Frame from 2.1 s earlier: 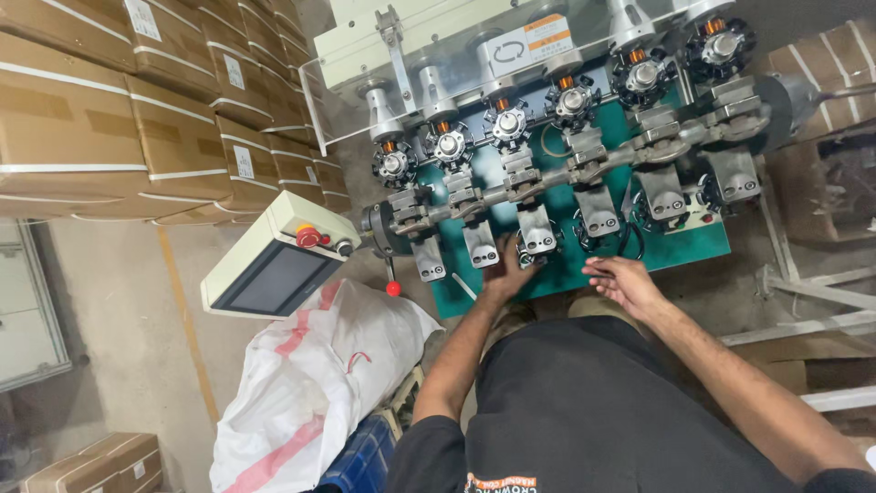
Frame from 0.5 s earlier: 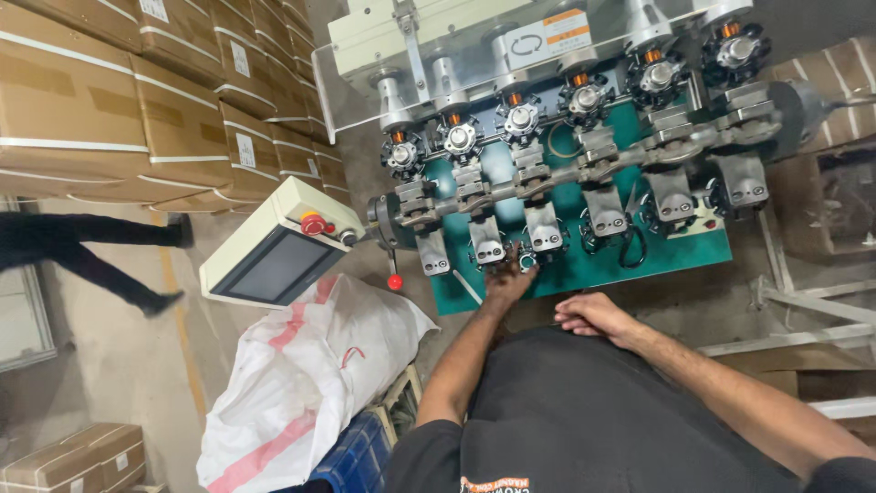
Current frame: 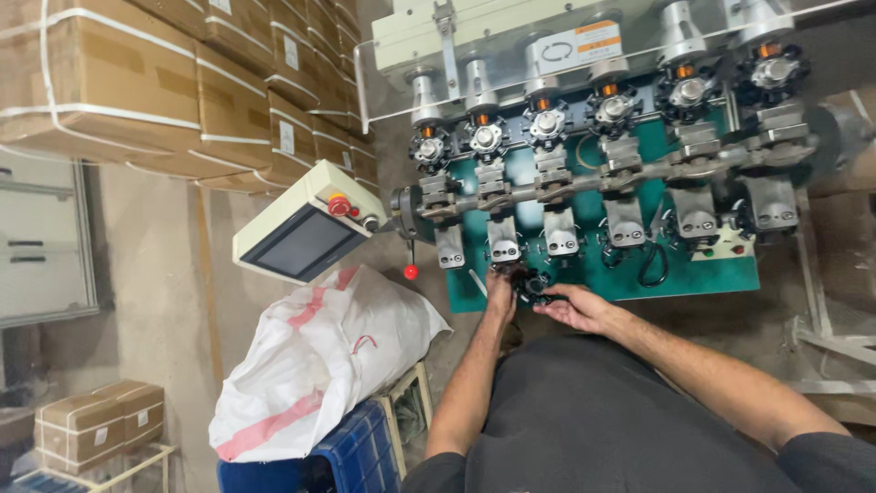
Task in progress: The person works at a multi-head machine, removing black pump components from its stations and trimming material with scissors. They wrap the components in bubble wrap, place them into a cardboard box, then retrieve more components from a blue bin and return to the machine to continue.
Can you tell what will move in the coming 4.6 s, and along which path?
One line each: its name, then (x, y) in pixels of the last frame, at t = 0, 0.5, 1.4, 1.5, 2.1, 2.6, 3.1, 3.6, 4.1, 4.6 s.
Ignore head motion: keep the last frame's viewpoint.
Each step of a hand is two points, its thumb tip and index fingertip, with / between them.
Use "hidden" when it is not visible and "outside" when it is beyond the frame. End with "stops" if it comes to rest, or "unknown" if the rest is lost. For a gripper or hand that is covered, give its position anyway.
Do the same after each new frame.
roll of masking tape: hidden hidden hidden (557, 263) (504, 271) (525, 322) (529, 343) (533, 337) (516, 334) (524, 328)
black round stator: (532, 285) (451, 264) stops
left hand: (518, 255)/(514, 246) (440, 241)/(475, 237) (486, 279)/(507, 277) (494, 272)/(522, 276) (499, 262)/(503, 256) (529, 307)/(524, 304) (525, 268)/(523, 261) (530, 294)/(520, 286) (518, 278)/(495, 266) (527, 318)/(521, 317)
right hand: (540, 281)/(529, 293) (462, 273)/(458, 274) (572, 190)/(559, 191) (536, 253)/(532, 252) (505, 281)/(504, 276) (528, 319)/(533, 312) (533, 310)/(527, 311) (530, 311)/(529, 307) (517, 303)/(516, 307) (521, 316)/(522, 302)

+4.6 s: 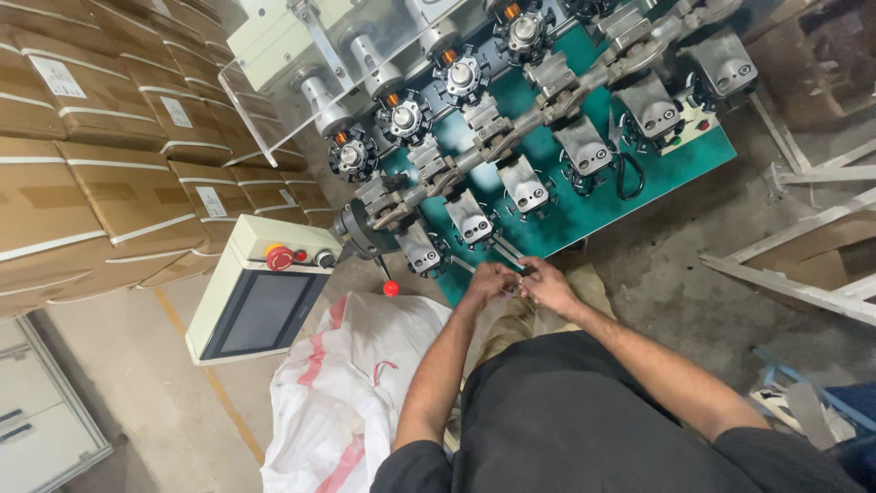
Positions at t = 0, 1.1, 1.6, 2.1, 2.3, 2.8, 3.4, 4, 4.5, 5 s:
roll of masking tape: (527, 283) (520, 299) (525, 299) (515, 298) (535, 275) (539, 204) stops
left hand: (525, 273)/(519, 274) (482, 237)/(458, 227) (500, 266)/(488, 268) (483, 246)/(459, 244) (473, 237)/(463, 242) (352, 252)/(362, 249) (361, 273)/(367, 267) (350, 274)/(361, 255) (494, 250)/(477, 227) (521, 278)/(503, 263)
right hand: (519, 274)/(514, 259) (509, 275)/(502, 277) (507, 281)/(508, 272) (504, 269)/(501, 270) (522, 268)/(520, 254) outside (793, 1)/(815, 8) (725, 58)/(714, 43) (674, 138)/(703, 129) (664, 139)/(672, 129)

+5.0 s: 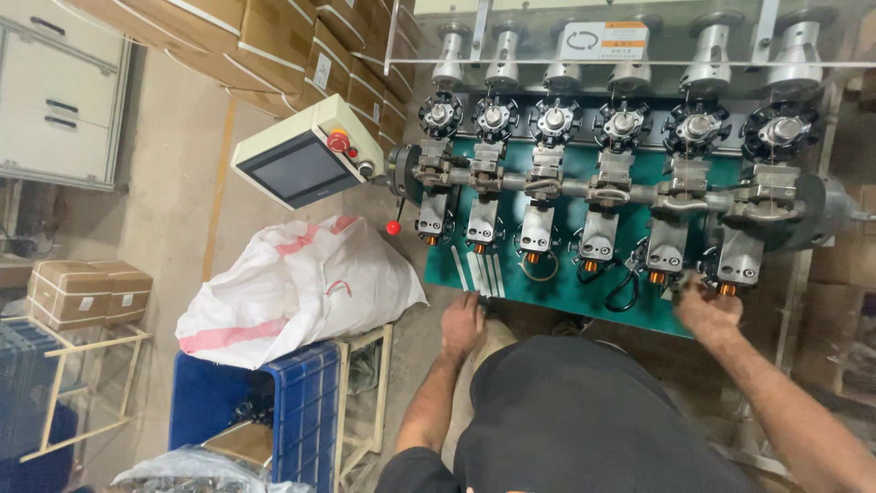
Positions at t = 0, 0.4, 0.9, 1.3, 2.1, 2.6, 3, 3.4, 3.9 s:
roll of masking tape: (539, 264) (538, 263) (477, 293) (471, 314) (474, 328) (461, 325) (465, 328) (459, 324) (447, 314)
left hand: (483, 304)/(480, 284) (493, 316)/(494, 287) (450, 253)/(482, 272) (466, 300)/(469, 299) (470, 263)/(468, 260) (454, 257)/(454, 251) (466, 290)/(458, 282) (452, 272)/(452, 271) (448, 267)/(430, 252)
right hand: (661, 292)/(676, 291) (531, 272)/(522, 258) (475, 307)/(474, 296) (463, 324)/(466, 318) (473, 298)/(473, 293) (458, 295)/(457, 300) (466, 302)/(460, 300) (454, 299)/(456, 301) (451, 287)/(452, 290)

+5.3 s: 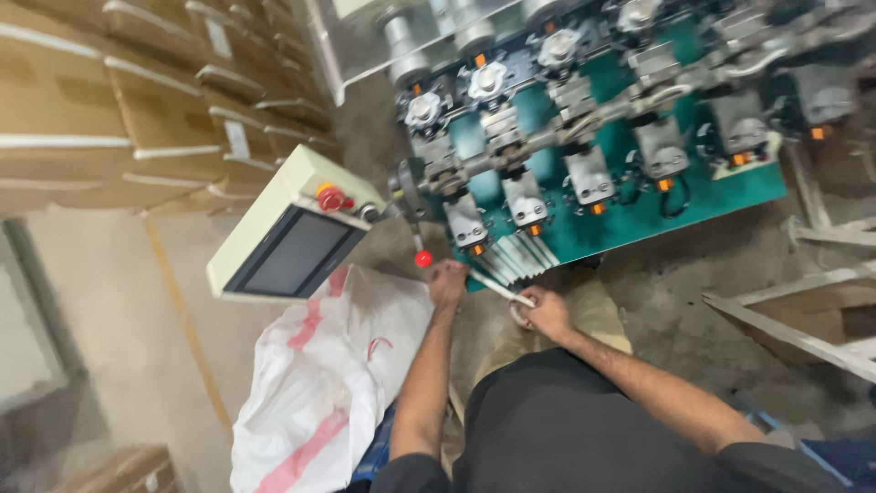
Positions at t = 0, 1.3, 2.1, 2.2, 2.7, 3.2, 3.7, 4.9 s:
black-handled scissors: (667, 192) (665, 176) outside outside outside outside outside outside
left hand: (469, 257)/(462, 258) (514, 283)/(521, 276) (796, 87)/(791, 79) outside outside outside (702, 2)/(682, 14) (688, 20)/(682, 8)
right hand: (516, 304)/(516, 296) (633, 179)/(663, 175) outside outside outside outside (871, 25)/outside (863, 26)/(847, 14)

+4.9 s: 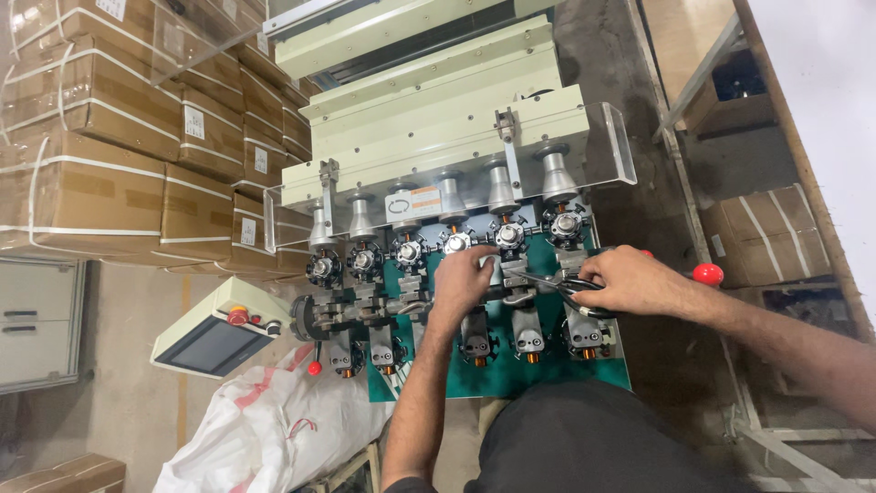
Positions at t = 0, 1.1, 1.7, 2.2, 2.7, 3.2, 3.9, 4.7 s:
black-handled scissors: (561, 285) (493, 298) (422, 303) (463, 301) (362, 307) (383, 319) (312, 314) (361, 387)
left hand: (491, 261)/(493, 251) (443, 275)/(450, 264) (399, 244)/(400, 241) (399, 283)/(406, 269) (374, 269)/(374, 264) (358, 283)/(362, 278) (332, 274)/(333, 271) (319, 295)/(328, 282)
right hand: (576, 300)/(587, 284) (516, 310)/(530, 293) (454, 315)/(472, 299) (489, 311)/(500, 293) (393, 316)/(411, 298) (420, 333)/(436, 312) (346, 323)/(364, 306) (405, 393)/(412, 370)

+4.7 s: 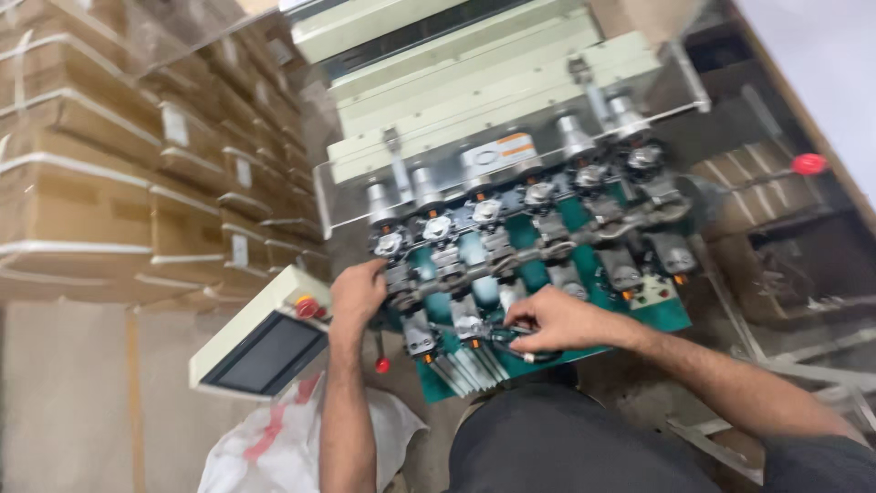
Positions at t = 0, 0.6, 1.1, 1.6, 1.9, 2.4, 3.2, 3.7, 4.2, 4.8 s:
black-handled scissors: (501, 337) (615, 314) (604, 316) stops
black stator with copper coil: (426, 349) (426, 349) (421, 348) (452, 390) (471, 383) (491, 391) (480, 389) (503, 403) (484, 382) (462, 441)
left hand: (378, 278)/(384, 264) (427, 363)/(426, 354) (392, 332)/(405, 325) (456, 350)/(423, 334) (483, 382)/(471, 361) (467, 364)/(488, 363) (460, 364)/(485, 362) (477, 370)/(501, 375) (480, 370)/(477, 359) (471, 430)/(472, 426)
right hand: (525, 348)/(517, 329) (601, 325)/(617, 318) (467, 386)/(455, 360) (431, 354)/(450, 378) (474, 346)/(475, 359) (504, 356)/(497, 349) (514, 368)/(503, 361) (519, 378)/(510, 371) (523, 396)/(524, 388) (502, 371)/(505, 376)

